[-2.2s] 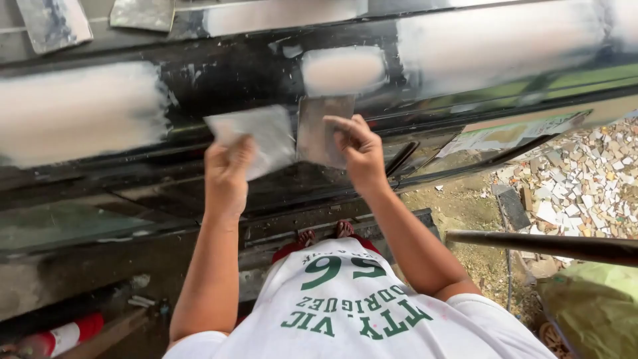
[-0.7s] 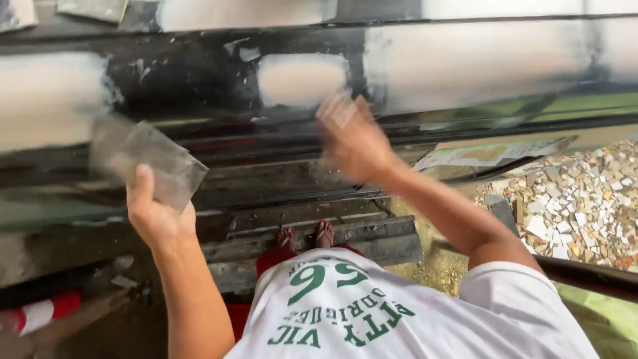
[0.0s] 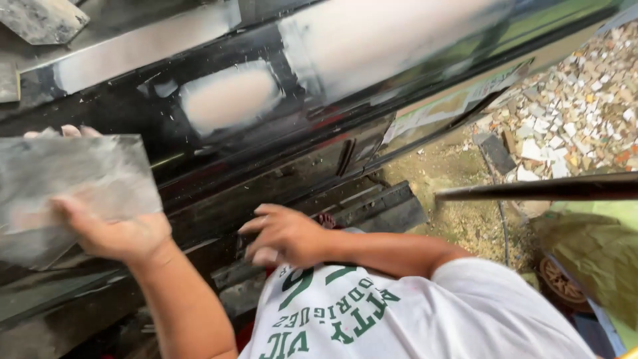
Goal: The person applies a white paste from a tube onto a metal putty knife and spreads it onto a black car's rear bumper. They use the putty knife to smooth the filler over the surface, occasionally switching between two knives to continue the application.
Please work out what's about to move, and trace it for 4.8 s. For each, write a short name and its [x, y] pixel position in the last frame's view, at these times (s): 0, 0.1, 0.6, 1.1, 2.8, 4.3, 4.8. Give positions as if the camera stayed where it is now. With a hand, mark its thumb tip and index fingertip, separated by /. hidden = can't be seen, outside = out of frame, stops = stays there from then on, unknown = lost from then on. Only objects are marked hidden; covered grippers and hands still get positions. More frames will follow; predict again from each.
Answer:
larger light metal putty knife: [80, 182] [75, 190] [125, 219] [165, 174] outside hidden hidden
smaller dark metal putty knife: [35, 249] [32, 257] [188, 186] [217, 166] [63, 70] [84, 72] outside
left hand: [66, 197]/[46, 162] [67, 226]/[50, 212] [161, 207]/[172, 213] [202, 175]/[202, 166] [52, 71]/[71, 75] [80, 76]/[77, 82] outside
right hand: [262, 260]/[250, 260] [292, 203]/[285, 199] [292, 144]/[288, 118] [234, 197]/[219, 131] outside unknown

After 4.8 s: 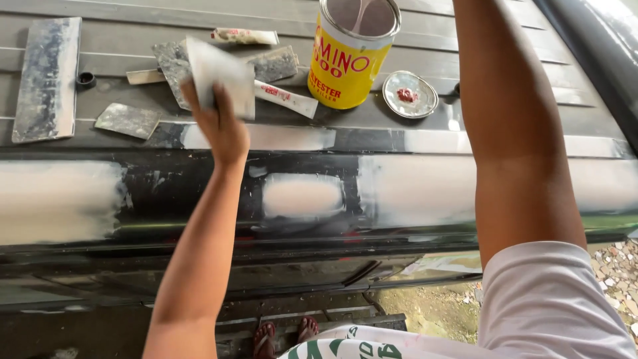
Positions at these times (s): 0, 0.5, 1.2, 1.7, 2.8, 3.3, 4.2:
larger light metal putty knife: hidden hidden [333, 166] [296, 194] [208, 266] [273, 237] [161, 228]
smaller dark metal putty knife: [221, 78] [325, 45] [300, 174] [282, 261] [211, 300] [255, 282] [187, 279]
left hand: [217, 85]/[215, 80] [305, 24]/[315, 20] [273, 166]/[272, 138] [259, 255]/[268, 240] [171, 293]/[187, 287] [217, 268]/[230, 264] [147, 279]/[157, 267]

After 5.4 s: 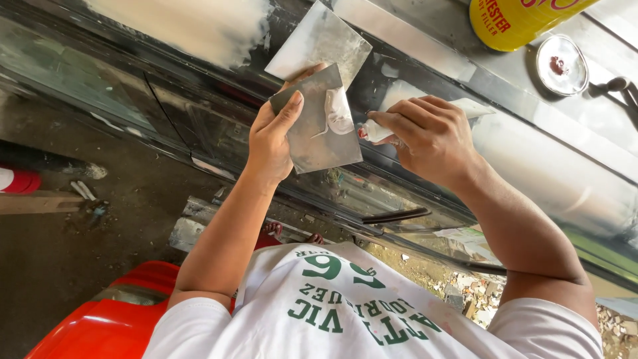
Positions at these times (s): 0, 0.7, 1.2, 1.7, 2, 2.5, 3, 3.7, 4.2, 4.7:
larger light metal putty knife: [319, 48] [336, 52] [342, 53] [342, 50] [340, 52] [323, 66] [386, 123] [442, 182] [414, 184] [371, 155]
smaller dark metal putty knife: [317, 120] [332, 124] [336, 124] [335, 122] [334, 122] [321, 137] [352, 172] [413, 184] [373, 165] [364, 131]
white hardener tube with red label: [424, 118] [438, 123] [442, 122] [441, 120] [438, 119] [453, 24] [462, 20] stops
left hand: [295, 94]/[319, 72] [314, 98]/[336, 75] [320, 96]/[343, 75] [321, 95]/[344, 74] [323, 95]/[344, 73] [305, 109]/[324, 89] [355, 143]/[374, 144] [399, 195]/[413, 153] [356, 138]/[383, 125] [338, 149]/[351, 108]
right hand: [382, 126]/[374, 117] [397, 127]/[382, 124] [405, 128]/[385, 126] [404, 129]/[384, 126] [402, 129]/[382, 123] [419, 16]/outside [394, 121]/[388, 122] [446, 181]/[443, 181] [400, 198]/[399, 171] [384, 179]/[382, 146]

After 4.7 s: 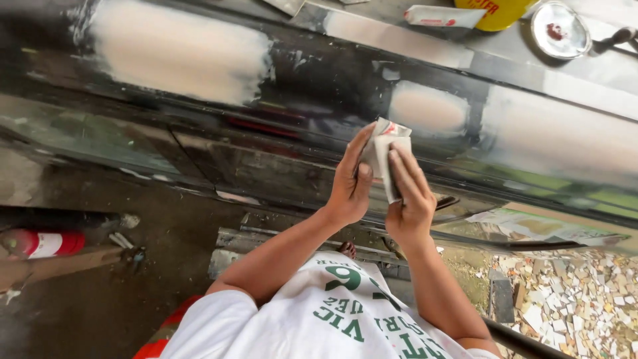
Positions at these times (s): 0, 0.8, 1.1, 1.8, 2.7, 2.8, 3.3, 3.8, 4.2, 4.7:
larger light metal putty knife: [393, 165] [427, 171] [446, 163] [468, 186] [485, 196] [482, 194] [473, 223] [474, 191] [464, 186] [469, 204]
smaller dark metal putty knife: [381, 143] [364, 149] [413, 164] [435, 161] [431, 177] [426, 171] [446, 179] [453, 165] [450, 160] [435, 181]
left hand: [360, 164]/[364, 125] [331, 143]/[354, 119] [392, 198]/[398, 146] [405, 181]/[414, 137] [406, 148]/[428, 138] [401, 157]/[420, 140] [421, 202]/[439, 193] [422, 184]/[435, 145] [417, 176]/[436, 141] [407, 156]/[434, 145]
right hand: [410, 184]/[401, 154] [423, 181]/[413, 165] [457, 166]/[453, 166] [473, 195]/[471, 171] [482, 209]/[475, 183] [483, 203]/[475, 184] [486, 227]/[490, 216] [484, 204]/[486, 178] [471, 207]/[464, 181] [470, 212]/[463, 191]

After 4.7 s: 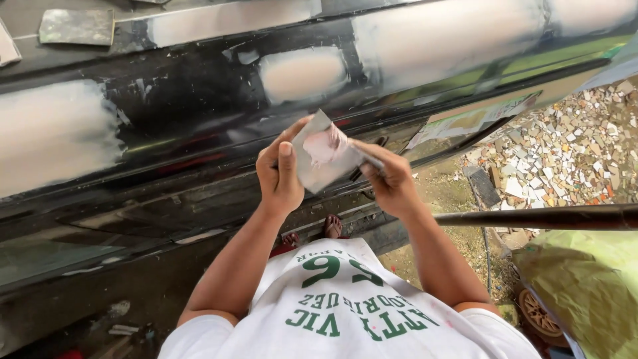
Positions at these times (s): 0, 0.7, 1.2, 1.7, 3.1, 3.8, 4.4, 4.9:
larger light metal putty knife: [365, 157] [350, 161] [360, 154] [363, 148] [349, 155] [353, 165] [340, 183] [285, 195]
smaller dark metal putty knife: [322, 153] [309, 159] [323, 138] [313, 148] [315, 136] [305, 160] [301, 166] [244, 177]
left hand: [281, 144]/[304, 118] [284, 150]/[302, 124] [305, 159]/[303, 115] [286, 145]/[299, 114] [293, 161]/[292, 114] [267, 151]/[294, 129] [292, 163]/[305, 132] [255, 216]/[234, 165]
right hand: [368, 164]/[355, 147] [368, 203]/[340, 187] [357, 176]/[341, 141] [373, 187]/[345, 159] [348, 172]/[332, 141] [352, 175]/[337, 158] [362, 198]/[345, 185] [301, 201]/[287, 166]

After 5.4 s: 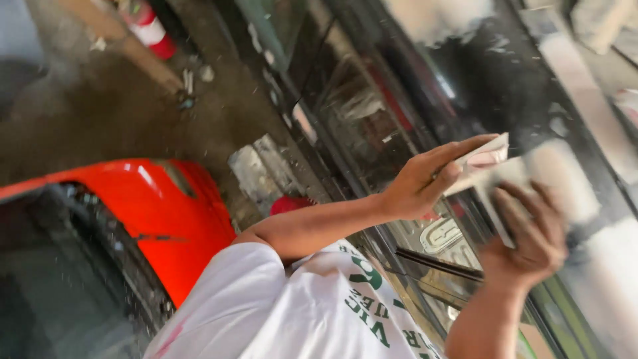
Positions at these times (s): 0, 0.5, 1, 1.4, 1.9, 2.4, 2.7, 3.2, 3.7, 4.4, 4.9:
larger light metal putty knife: [506, 197] [484, 186] [448, 187] [413, 37] outside [389, 30] outside [379, 15] outside [398, 11] outside
smaller dark metal putty knife: [478, 163] [432, 167] [397, 157] [364, 2] outside outside outside outside outside outside outside
left hand: [455, 166]/[481, 128] [411, 190]/[436, 162] [392, 133]/[421, 119] [343, 23]/outside outside outside outside outside outside outside outside
right hand: [498, 216]/[496, 191] [480, 192]/[480, 181] [460, 176]/[463, 163] [395, 46]/[408, 30] outside [385, 30]/[387, 33] [393, 7]/[410, 3] [352, 32]/[360, 8] [370, 11]/outside [384, 15]/[392, 1] outside

